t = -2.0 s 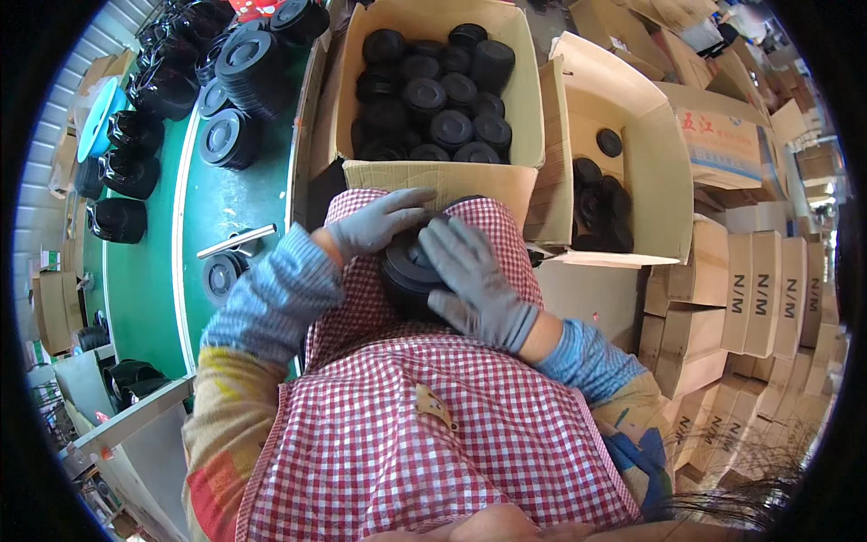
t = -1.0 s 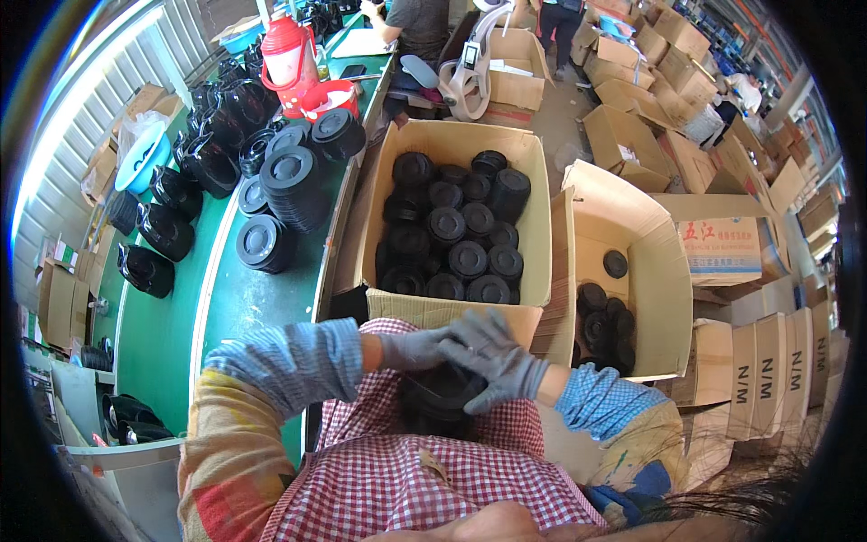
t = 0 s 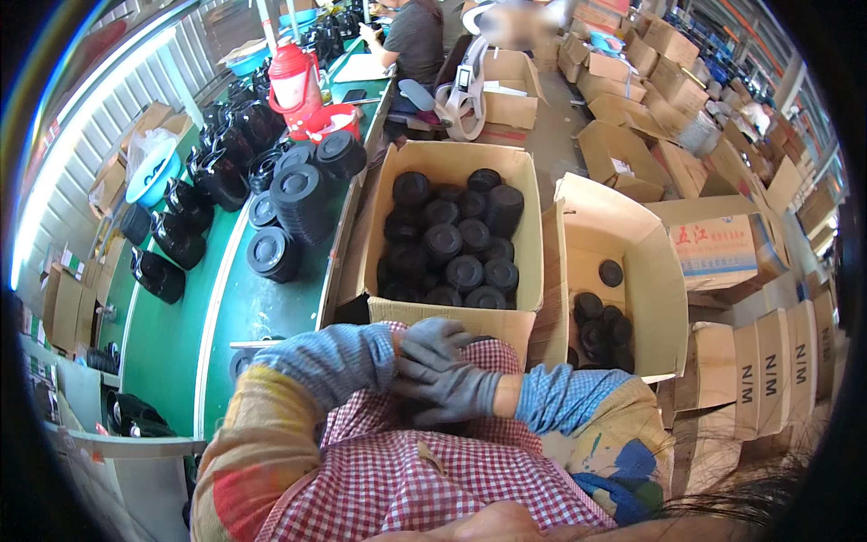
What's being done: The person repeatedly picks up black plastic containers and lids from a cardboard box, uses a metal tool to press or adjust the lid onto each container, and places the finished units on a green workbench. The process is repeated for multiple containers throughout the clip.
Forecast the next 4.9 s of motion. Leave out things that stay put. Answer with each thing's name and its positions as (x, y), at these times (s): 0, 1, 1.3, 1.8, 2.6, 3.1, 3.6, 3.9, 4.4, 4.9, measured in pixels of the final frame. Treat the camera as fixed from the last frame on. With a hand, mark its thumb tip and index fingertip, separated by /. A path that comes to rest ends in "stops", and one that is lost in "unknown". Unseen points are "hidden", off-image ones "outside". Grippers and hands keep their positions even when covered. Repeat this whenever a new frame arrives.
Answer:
glossy black plastic jug: (431, 415) (408, 429) (408, 419) stops
round black plastic lid: (436, 383) (438, 401) (431, 397) (427, 403) (430, 401) (416, 385) (414, 379) (430, 378) (436, 391) (435, 392)
metal T-handle tool: (255, 344) (255, 344) (275, 337) (434, 380) (436, 391) (427, 387) (425, 359) (444, 372) (431, 366) (427, 384)
left hand: (476, 348)/(479, 341) (311, 324)/(314, 301) (256, 338)/(251, 333) (403, 384)/(398, 369) (417, 390)/(421, 374) (464, 320)/(471, 311) (467, 454)/(476, 437) (434, 446)/(444, 435) (410, 384)/(422, 342) (416, 418)/(417, 373)
right hand: (418, 423)/(387, 385) (489, 406)/(466, 364) (491, 361)/(480, 334) (462, 398)/(449, 363) (454, 419)/(450, 384) (406, 397)/(402, 331) (438, 364)/(402, 336) (438, 359)/(450, 354) (439, 375)/(456, 362) (440, 385)/(437, 362)

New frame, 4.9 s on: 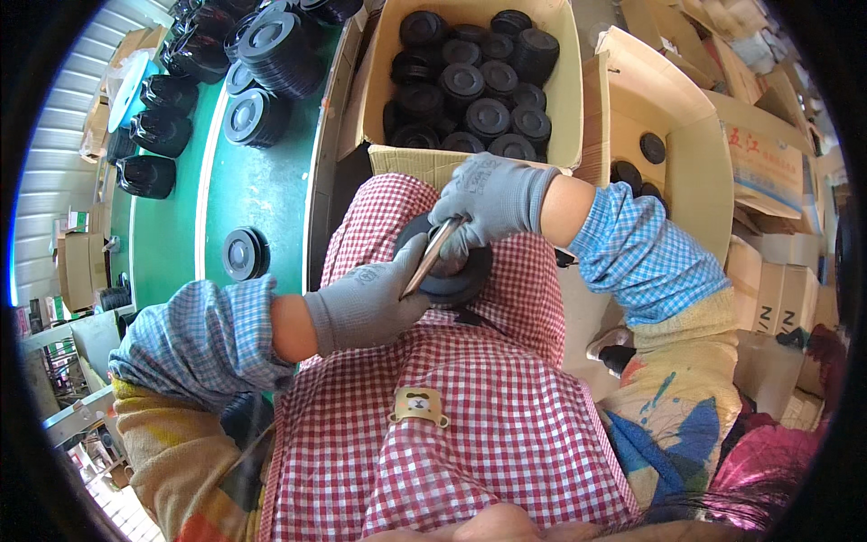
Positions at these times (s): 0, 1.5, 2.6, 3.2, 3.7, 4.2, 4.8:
glossy black plastic jug: (444, 291) (395, 235) (167, 159) (171, 154) stops
round black plastic lid: (444, 263) (385, 167) hidden hidden hidden hidden hidden
metal T-handle tool: (433, 253) (529, 183) (271, 194) stops
glossy black plastic jug: hidden (146, 351) (146, 351) (154, 345) (177, 219) (430, 295) (435, 267)
left hand: (419, 299)/(422, 239) (355, 258)/(358, 250) (180, 177)/(172, 187) (157, 347)/(157, 352) (214, 237)/(199, 230) (393, 252)/(420, 243) (270, 136)/(244, 113)
right hand: (451, 254)/(449, 223) (535, 204)/(537, 183) (349, 175)/(342, 154) (427, 174)/(418, 154) (488, 210)/(481, 180) (465, 253)/(449, 213) (455, 278)/(452, 245)

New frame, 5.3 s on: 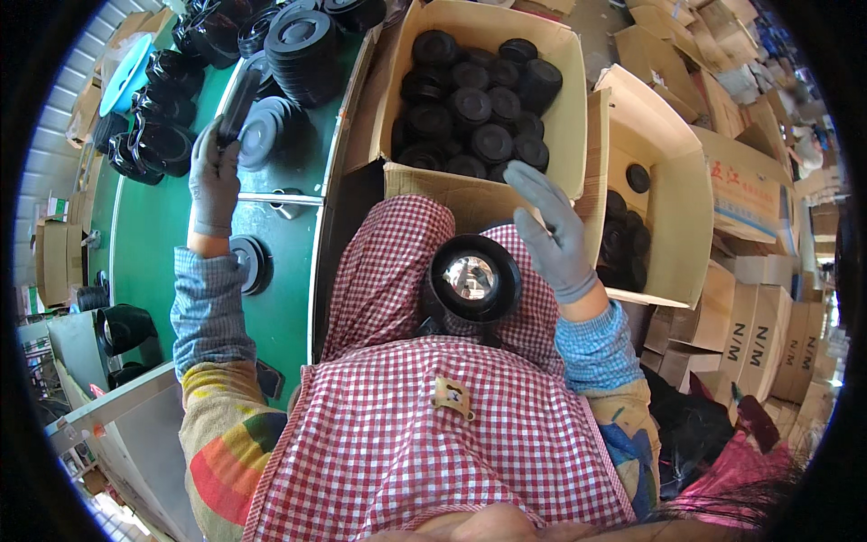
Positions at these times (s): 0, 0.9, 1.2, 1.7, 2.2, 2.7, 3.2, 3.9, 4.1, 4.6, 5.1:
glossy black plastic jug: (469, 287) (467, 316) (468, 317) (471, 322) (468, 319) (470, 317) (468, 319) (463, 324) (489, 323) (470, 326) (464, 312)
round black plastic lid: (240, 104) (478, 288) (479, 287) (487, 288) (481, 286) (486, 279) (484, 285) (483, 286) (498, 294) (487, 285) (479, 278)
left hand: (231, 143)/(220, 118) (465, 258)/(484, 260) (463, 267)/(481, 260) (461, 285)/(478, 261) (472, 261)/(486, 244) (474, 290)/(487, 250) (466, 275)/(485, 251) (485, 300)/(484, 216) (485, 307)/(490, 223) (480, 288)/(477, 212) (487, 226)/(487, 224)
right hand: (512, 217)/(513, 174) (492, 284)/(500, 290) (504, 278)/(487, 273) (503, 273)/(491, 238) (491, 278)/(488, 246) (489, 305)/(492, 248) (476, 314)/(487, 255) (487, 303)/(482, 247) (502, 297)/(507, 241) (501, 317)/(494, 252) (472, 329)/(456, 258)

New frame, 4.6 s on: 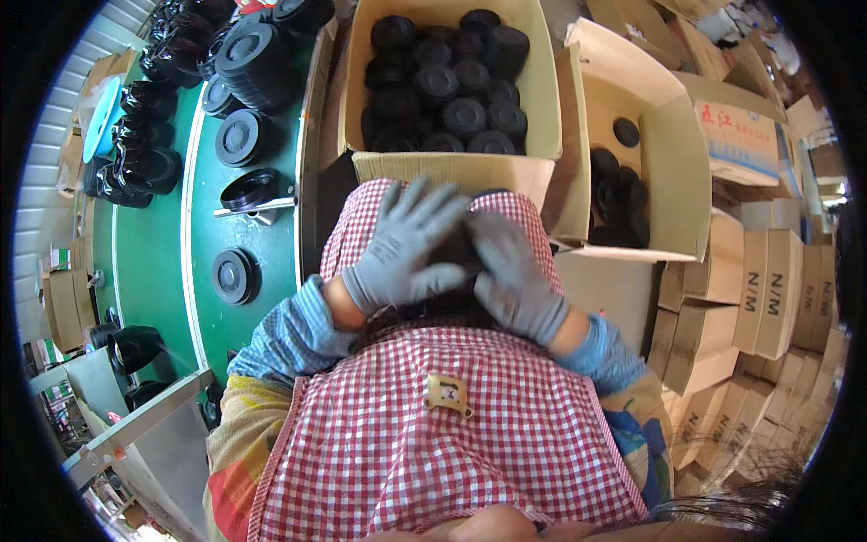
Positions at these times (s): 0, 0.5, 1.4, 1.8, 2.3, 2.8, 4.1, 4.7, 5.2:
metal T-handle tool: (257, 209) (257, 209) (257, 209) (257, 209) (257, 209) (266, 255) (454, 218) (448, 227) (439, 199)
glossy black plastic jug: (447, 301) (444, 288) (418, 293) (408, 287) (435, 269) stops
round black plastic lid: (454, 255) (452, 250) (431, 254) (422, 251) (450, 245) (450, 245) (454, 253) (436, 247) (432, 232)
left hand: (455, 260)/(444, 183) (460, 196)/(463, 195) (490, 213)/(483, 211) (490, 210)/(485, 206) (236, 229)/(220, 202) (239, 263)/(237, 256) (417, 213)/(431, 200) (464, 182)/(454, 189) (521, 324)/(528, 296)
right hand: (476, 288)/(465, 221) (454, 305)/(426, 232) (422, 306)/(390, 274) (420, 305)/(387, 269) (499, 203)/(498, 157) (452, 203)/(442, 152) (496, 245)/(495, 226) (442, 275)/(408, 221) (509, 149)/(421, 153)

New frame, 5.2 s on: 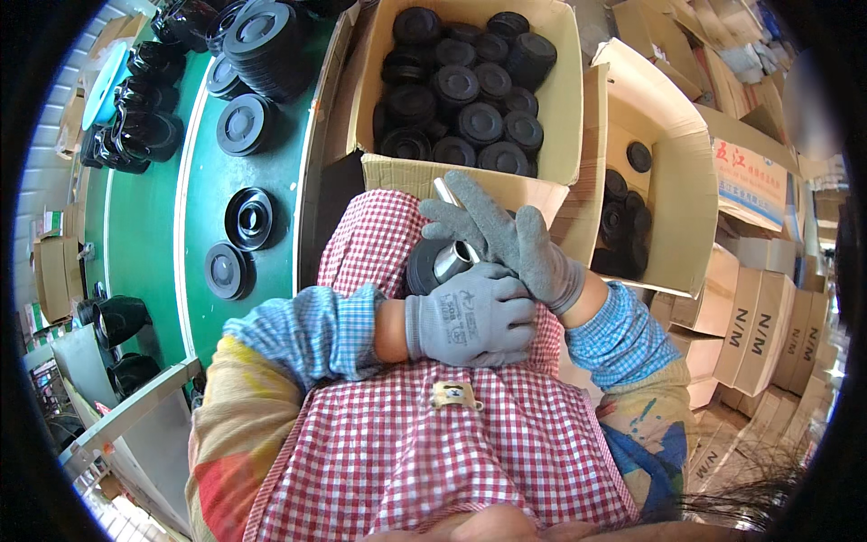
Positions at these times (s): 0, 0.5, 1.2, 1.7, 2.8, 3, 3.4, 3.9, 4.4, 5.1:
metal T-handle tool: (461, 244) (473, 233) (542, 184) (416, 139) (273, 169) stops
glossy black plastic jug: (427, 278) (427, 278) (439, 284) (313, 207) (127, 177) stops
round black plastic lid: (444, 268) (451, 257) (442, 242) hidden hidden hidden hidden hidden hidden hidden
round black plastic lid: (251, 218) (251, 218) (251, 218) (251, 218) (251, 218) (251, 218) (251, 218) (251, 218) (246, 221) (476, 201)
glossy black plastic jug: (119, 318) (119, 318) (119, 318) (119, 318) (107, 312) (113, 314) (130, 245) (435, 321) (452, 304) (455, 314)
left hand: (522, 367)/(532, 340) (484, 361)/(474, 343) (388, 336)/(408, 336) (280, 287)/(272, 275) (121, 293)/(103, 310) (125, 310)/(111, 314) (163, 280)/(142, 281) (395, 258)/(419, 251) (313, 223)/(297, 190) (425, 257)/(446, 234)
right hand: (541, 202)/(441, 180) (481, 220)/(482, 231) (560, 188)/(545, 199) (453, 163)/(451, 144) (470, 157)/(464, 147) (459, 170)/(451, 161) (472, 189)/(458, 164) (481, 301)/(488, 259) (512, 254)/(510, 238) (528, 212)/(520, 164)

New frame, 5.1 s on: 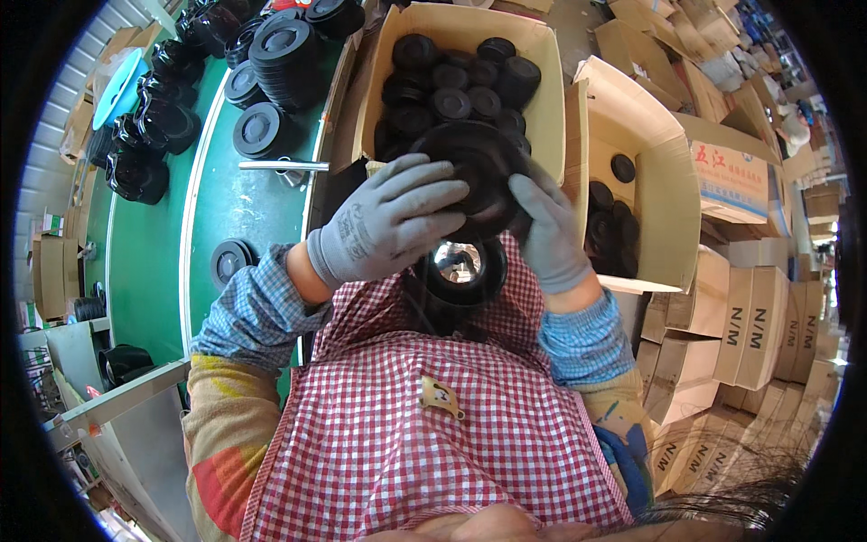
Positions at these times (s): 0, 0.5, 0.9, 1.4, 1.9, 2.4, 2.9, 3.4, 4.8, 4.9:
round black plastic lid: (470, 180) (483, 235) (464, 256) (462, 267) (452, 260) (454, 258) (452, 254) (458, 264) (443, 271) (453, 270)
glossy black plastic jug: (455, 280) (453, 282) (450, 296) (446, 299) (446, 300) (445, 302) (442, 298) (448, 296) (433, 306) (443, 300)
left hand: (426, 230)/(445, 205) (438, 177)/(477, 201) (453, 221)/(469, 228) (446, 243)/(466, 242) (457, 250)/(458, 176) (461, 283)/(462, 203) (453, 265)/(457, 197) (473, 221)/(482, 204) (511, 227)/(502, 220) (484, 228)/(490, 220)
right hand: (515, 184)/(506, 151) (497, 266)/(498, 219) (490, 273)/(481, 253) (479, 269)/(488, 270) (475, 272)/(464, 232) (469, 276)/(469, 230) (460, 285)/(468, 226) (467, 298)/(440, 226) (429, 310)/(390, 270) (467, 299)/(434, 252)

